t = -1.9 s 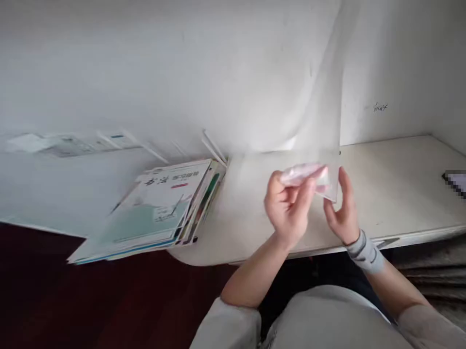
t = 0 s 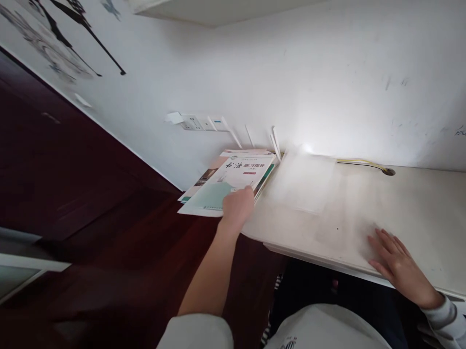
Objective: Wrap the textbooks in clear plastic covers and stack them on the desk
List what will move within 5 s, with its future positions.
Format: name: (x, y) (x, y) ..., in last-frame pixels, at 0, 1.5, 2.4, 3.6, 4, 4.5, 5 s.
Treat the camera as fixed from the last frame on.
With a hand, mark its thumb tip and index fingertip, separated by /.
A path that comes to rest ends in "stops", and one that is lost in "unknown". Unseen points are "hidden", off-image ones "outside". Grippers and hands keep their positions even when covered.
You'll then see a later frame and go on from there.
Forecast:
white and green calligraphy textbook: (229, 186) (377, 212) (345, 211) (329, 209) (331, 208) (338, 205) (377, 211)
left hand: (245, 195)/(246, 194) (348, 219)/(347, 210) (351, 254)/(356, 231) (302, 250)/(315, 234) (295, 247)/(306, 238) (305, 223)/(307, 232) (421, 271)/(434, 247)
right hand: (373, 262)/(369, 240) (417, 269)/(405, 245) (397, 248)/(398, 233) (407, 253)/(413, 239) (407, 254)/(413, 238) (407, 253)/(411, 238) (431, 248)/(422, 227)

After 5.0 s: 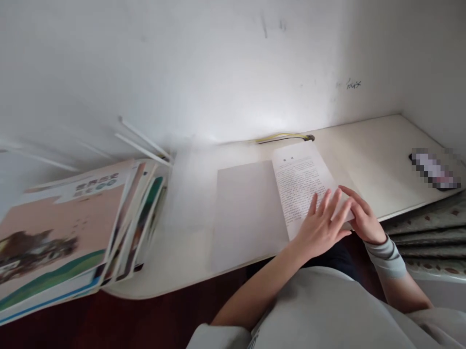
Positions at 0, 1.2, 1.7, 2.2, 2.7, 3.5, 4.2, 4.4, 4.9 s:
white and green calligraphy textbook: (297, 194) (295, 191) (297, 193) (298, 192) (300, 195) (302, 193) (305, 192) (305, 190) (309, 191)
left hand: (345, 226)/(349, 202) (331, 218)/(337, 207) (335, 221)/(337, 209) (341, 223)/(341, 214) (328, 225)/(330, 213) (332, 225)/(339, 214) (319, 229)/(328, 220) (323, 227)/(330, 218) (328, 227)/(337, 216)
right hand: (347, 204)/(339, 186) (346, 212)/(342, 202) (351, 212)/(345, 200) (347, 214)/(343, 203) (345, 215)/(341, 205) (347, 216)/(341, 207) (347, 217)/(341, 207) (347, 216)/(341, 207) (350, 217)/(345, 206)

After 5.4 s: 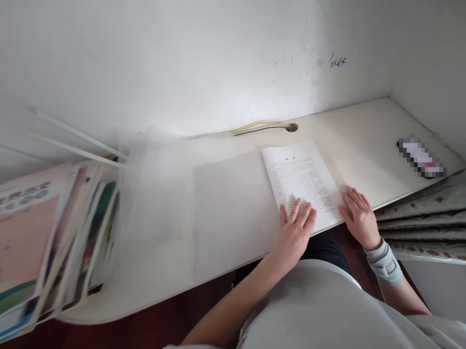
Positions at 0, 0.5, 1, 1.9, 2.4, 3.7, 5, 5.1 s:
clear plastic book cover: (266, 199) (267, 198) (268, 198) (277, 192) (279, 194) (263, 202) (278, 196) (278, 196)
white and green calligraphy textbook: (293, 189) (294, 188) (298, 187) (306, 185) (306, 186) (306, 198) (327, 186) (329, 184)
left hand: (303, 225)/(315, 213) (306, 225)/(315, 214) (314, 224)/(321, 214) (326, 227)/(331, 214) (212, 210)/(204, 195) (252, 171)/(234, 192) (296, 218)/(291, 197) (295, 218)/(289, 198)
right hand: (341, 208)/(341, 195) (341, 208)/(341, 194) (340, 208)/(341, 194) (344, 207)/(342, 194) (304, 202)/(300, 187) (287, 212)/(280, 185) (351, 184)/(347, 175) (353, 183)/(350, 175)

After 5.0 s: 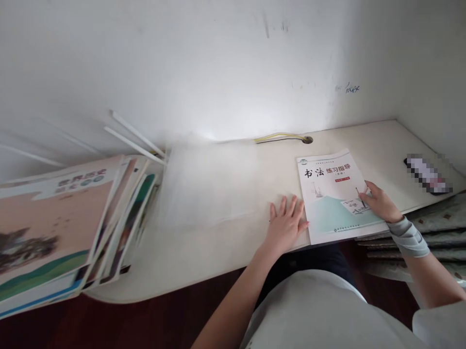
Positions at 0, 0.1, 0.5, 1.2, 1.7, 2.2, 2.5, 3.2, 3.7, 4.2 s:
white and green calligraphy textbook: (338, 194) (340, 192) (335, 191) (331, 190) (332, 189) (331, 188) (323, 190) (318, 193) (316, 194) (315, 195)
left hand: (308, 221)/(304, 201) (307, 221)/(302, 202) (302, 218)/(298, 201) (324, 240)/(309, 209) (324, 239)/(310, 209) (291, 227)/(281, 208) (276, 232)/(263, 214) (274, 236)/(270, 219) (272, 240)/(267, 222) (264, 241)/(266, 232)
right hand: (360, 193)/(357, 185) (363, 192)/(360, 185) (359, 189)/(356, 182) (363, 194)/(361, 189) (362, 194)/(362, 189) (306, 224)/(302, 199) (292, 228)/(286, 206) (278, 238)/(276, 216) (290, 203)/(288, 185) (289, 209)/(287, 193)

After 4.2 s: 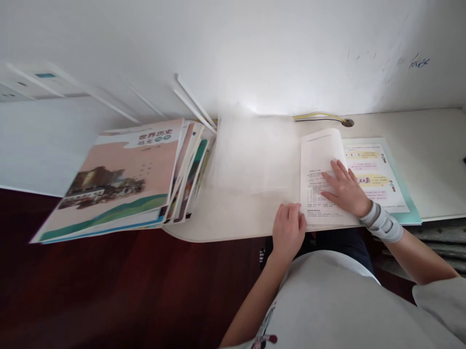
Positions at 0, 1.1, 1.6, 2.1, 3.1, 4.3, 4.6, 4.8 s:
white and green calligraphy textbook: (353, 180) (368, 177) (378, 178) (365, 177) (355, 181) (348, 182) stops
left hand: (300, 215)/(302, 207) (334, 202)/(334, 207) (370, 194)/(357, 211) (312, 207)/(300, 187) (300, 207)/(298, 197) (296, 206)/(296, 211) stops
right hand: (324, 190)/(323, 174) (357, 221)/(359, 197) (400, 206)/(446, 187) (341, 214)/(335, 194) (327, 214)/(327, 196) (317, 140)/(321, 127) (316, 149)/(318, 138) (317, 145)/(317, 134)

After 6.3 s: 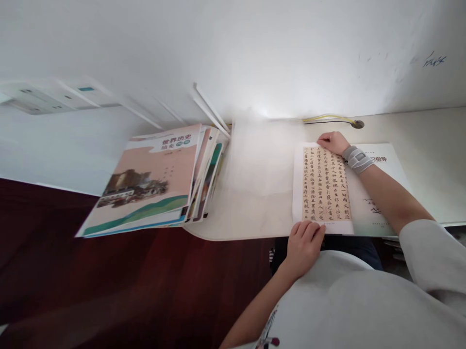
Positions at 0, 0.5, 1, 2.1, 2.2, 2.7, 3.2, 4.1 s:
left hand: (320, 232)/(326, 229) (314, 233)/(320, 229) (313, 234)/(319, 230) (313, 238)/(319, 235) (316, 239)/(322, 236) (318, 240)/(323, 240) (315, 236)/(322, 233) (312, 240)/(318, 239)
right hand: (319, 141)/(318, 144) (320, 145)/(319, 147) (318, 142)/(322, 147) (318, 147)/(318, 148) (317, 147)/(316, 149) (315, 146)/(311, 149) (318, 141)/(315, 144) (313, 146)/(309, 148)

